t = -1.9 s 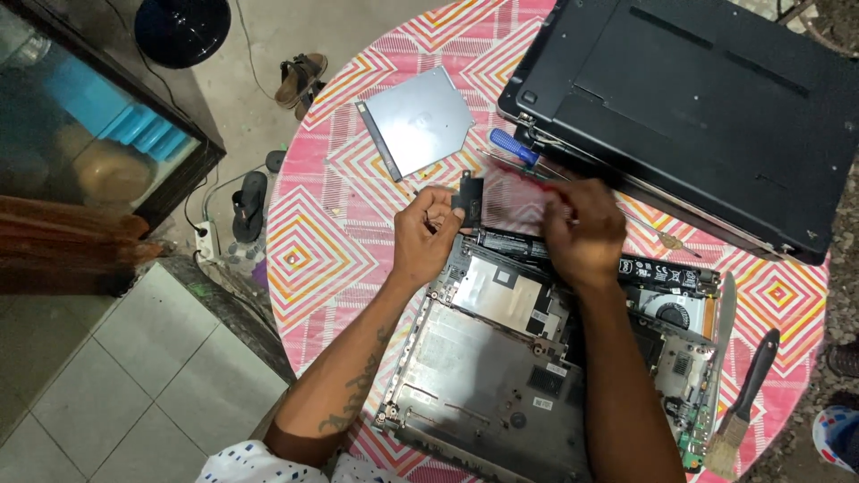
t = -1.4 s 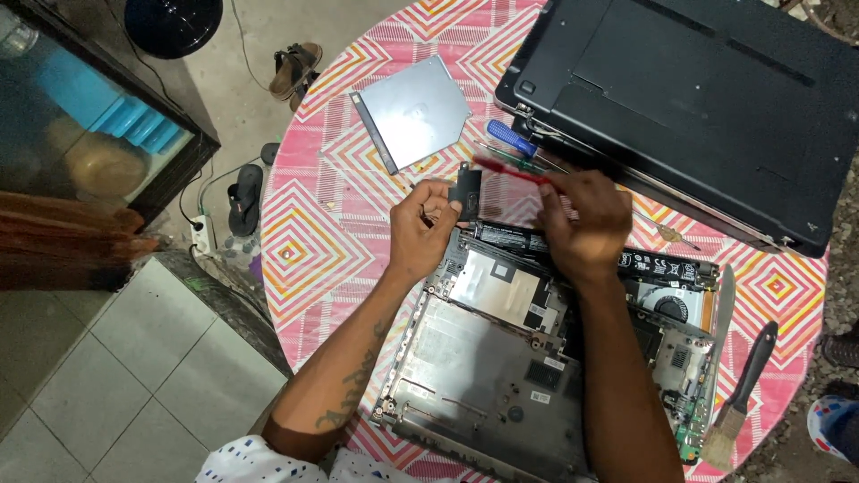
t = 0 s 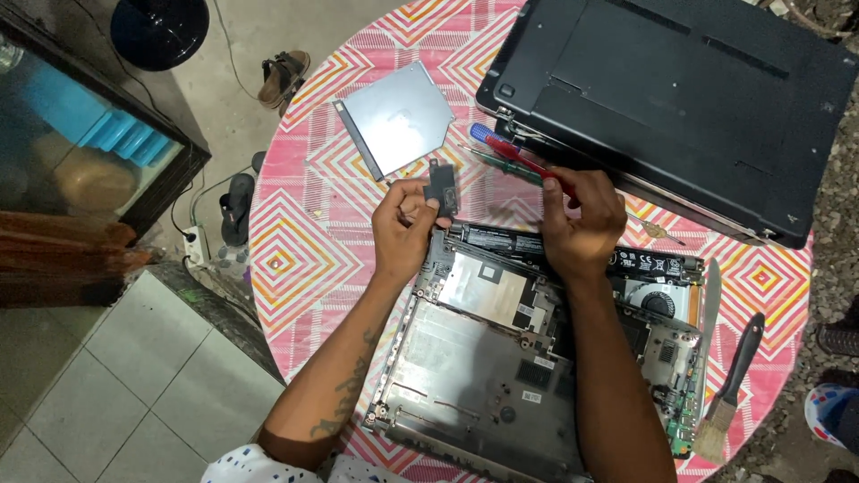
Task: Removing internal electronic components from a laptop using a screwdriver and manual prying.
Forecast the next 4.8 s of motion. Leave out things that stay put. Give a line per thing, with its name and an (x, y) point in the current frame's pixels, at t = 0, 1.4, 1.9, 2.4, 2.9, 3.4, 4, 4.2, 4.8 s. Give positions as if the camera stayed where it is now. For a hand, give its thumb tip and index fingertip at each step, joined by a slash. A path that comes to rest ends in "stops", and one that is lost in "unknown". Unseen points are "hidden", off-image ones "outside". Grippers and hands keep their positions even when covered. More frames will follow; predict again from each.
red toothbrush: (540, 169) (517, 189) (540, 176) (537, 184) (528, 182) (525, 184) (528, 186) stops
flat black speaker module: (442, 189) (444, 185) (434, 181) (388, 169) (419, 176) (419, 179) (429, 200) (422, 210) (417, 198)
left hand: (434, 201)/(435, 191) (434, 215)/(431, 173) (423, 207)/(417, 165) (384, 191)/(384, 159) (413, 203)/(413, 166) (416, 187)/(418, 192) (425, 212)/(403, 158) (421, 224)/(423, 196) (429, 242)/(444, 219)
right hand: (551, 177)/(551, 172) (522, 196)/(526, 190) (545, 183)/(549, 177) (544, 189)/(545, 185) (534, 190)/(538, 184) (531, 190)/(533, 186) (535, 191)/(538, 187) (536, 189)/(538, 185) (541, 187)/(541, 184)

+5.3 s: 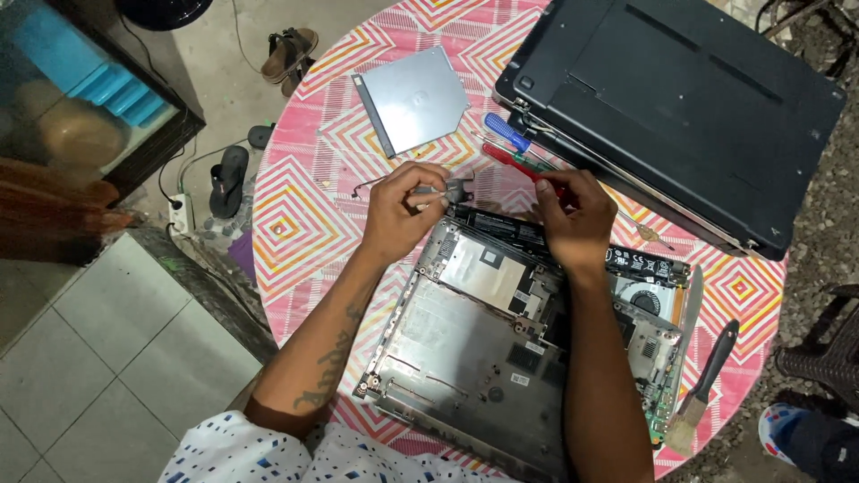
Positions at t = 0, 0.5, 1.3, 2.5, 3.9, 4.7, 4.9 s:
red toothbrush: (534, 174) (528, 181) (516, 194) (531, 184) (519, 197) (512, 203) (520, 194)
left hand: (446, 202)/(443, 191) (440, 193)/(443, 168) (450, 204)/(453, 162) (451, 210)/(459, 166) stops
right hand: (543, 182)/(542, 179) (535, 188)/(534, 184) (517, 197)/(517, 191) (534, 191)/(540, 185) (515, 199)/(526, 196) (506, 205)/(519, 202) (520, 199)/(533, 197)

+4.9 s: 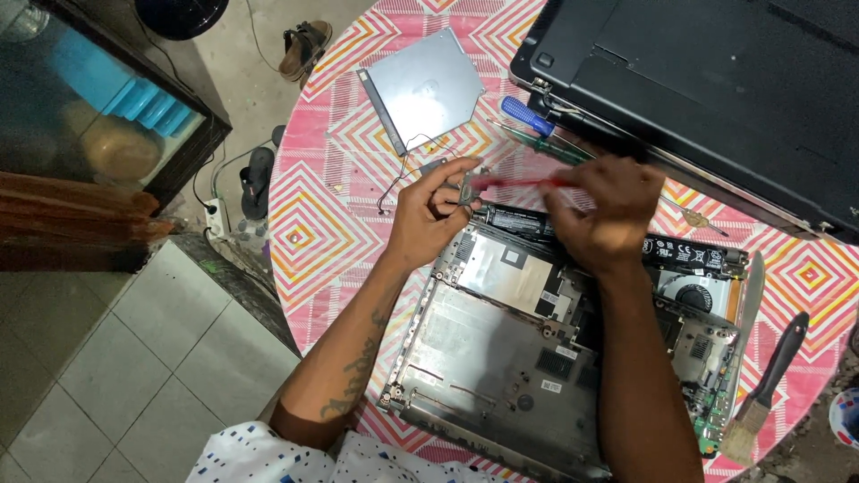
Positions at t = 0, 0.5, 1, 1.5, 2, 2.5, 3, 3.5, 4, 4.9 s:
red toothbrush: (542, 182) (526, 195) (528, 186) (538, 213) (538, 206) (557, 172) (538, 168) (545, 166) (537, 171) (537, 174)
right hand: (541, 189)/(557, 185) (518, 192)/(537, 192) (522, 183)/(539, 186) (530, 219)/(539, 211) (518, 201)/(548, 208) (552, 174)/(561, 170) (534, 168)/(550, 171) (546, 164)/(554, 171) (532, 172)/(543, 174) (530, 171)/(554, 176)

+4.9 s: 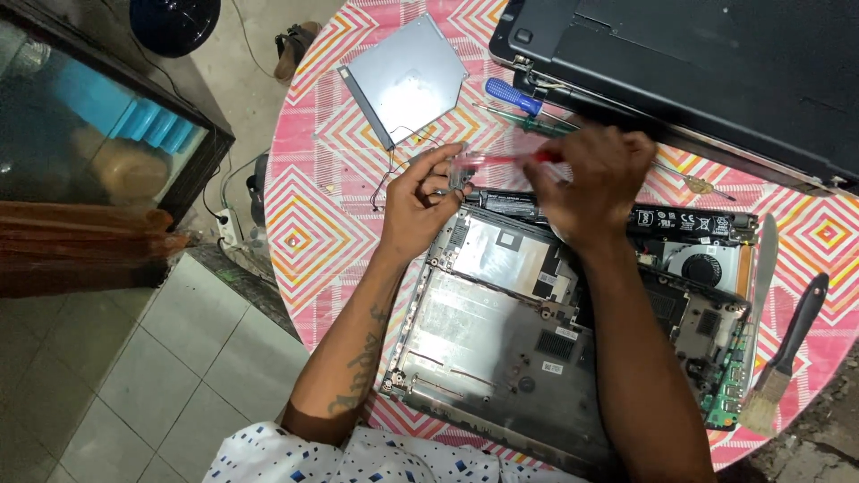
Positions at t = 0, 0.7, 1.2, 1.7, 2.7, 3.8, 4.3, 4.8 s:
red toothbrush: (529, 158) (548, 144) (539, 159) (515, 176) (544, 145) (530, 161) (513, 176) (520, 164)
right hand: (521, 156)/(546, 159) (532, 142)/(565, 143) (521, 160)/(550, 161) (512, 173)/(534, 171) (548, 145)/(567, 145) (531, 159)/(550, 155) (508, 173)/(529, 171) (513, 161)/(537, 159)

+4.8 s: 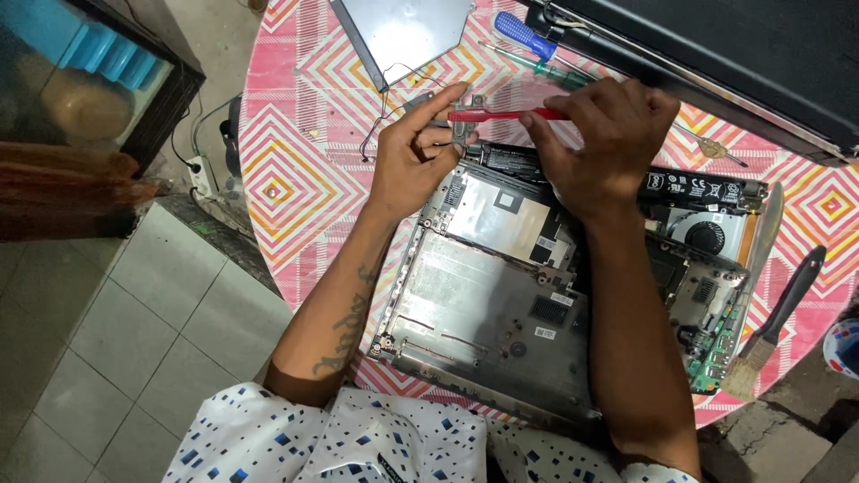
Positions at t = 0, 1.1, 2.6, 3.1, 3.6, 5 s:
red toothbrush: (529, 114) (537, 112) (554, 93) (565, 83) (655, 44) (851, 403)
small metal bracket with wire: (464, 118) (466, 121) (401, 109) (399, 115) stops
laptop bottom cover with silver lining: (545, 295) (545, 295) (545, 295) (545, 295) (545, 295) (627, 96)
left hand: (459, 145)/(462, 87) (457, 149)/(460, 91) (406, 125)/(403, 92) (435, 142)/(439, 120) (409, 227)/(412, 210) (390, 43)/(382, 3)
right hand: (521, 110)/(548, 109) (527, 118)/(552, 115) (556, 90)/(573, 98) (565, 83)/(580, 88) (674, 49)/(662, 66) (818, 424)/(803, 418)

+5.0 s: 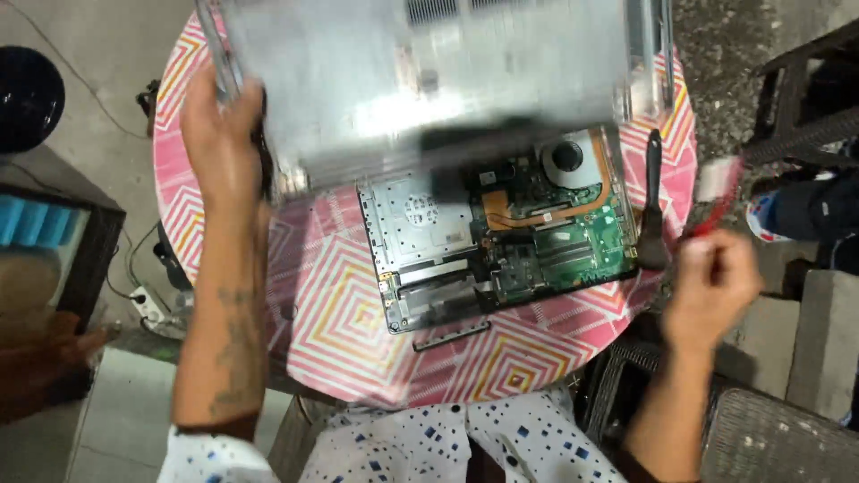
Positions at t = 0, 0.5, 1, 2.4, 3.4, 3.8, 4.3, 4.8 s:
red toothbrush: (711, 221) (633, 259) (639, 260) (333, 248) (333, 232) stops
laptop bottom cover with silver lining: (450, 67) (433, 2) hidden outside stops
black-handled paintbrush: (652, 204) (652, 204) (652, 204) (652, 204) (645, 184) (601, 150) (513, 103) (513, 103)
left hand: (258, 87)/(241, 61) (273, 10)/outside unknown
right hand: (699, 246)/(694, 251) (626, 261)/(633, 257) (627, 258)/(631, 257) (520, 247)/(517, 244) (650, 212)/(660, 202) (630, 165)/(635, 158) (494, 90)/(487, 83) (517, 73)/(521, 72)

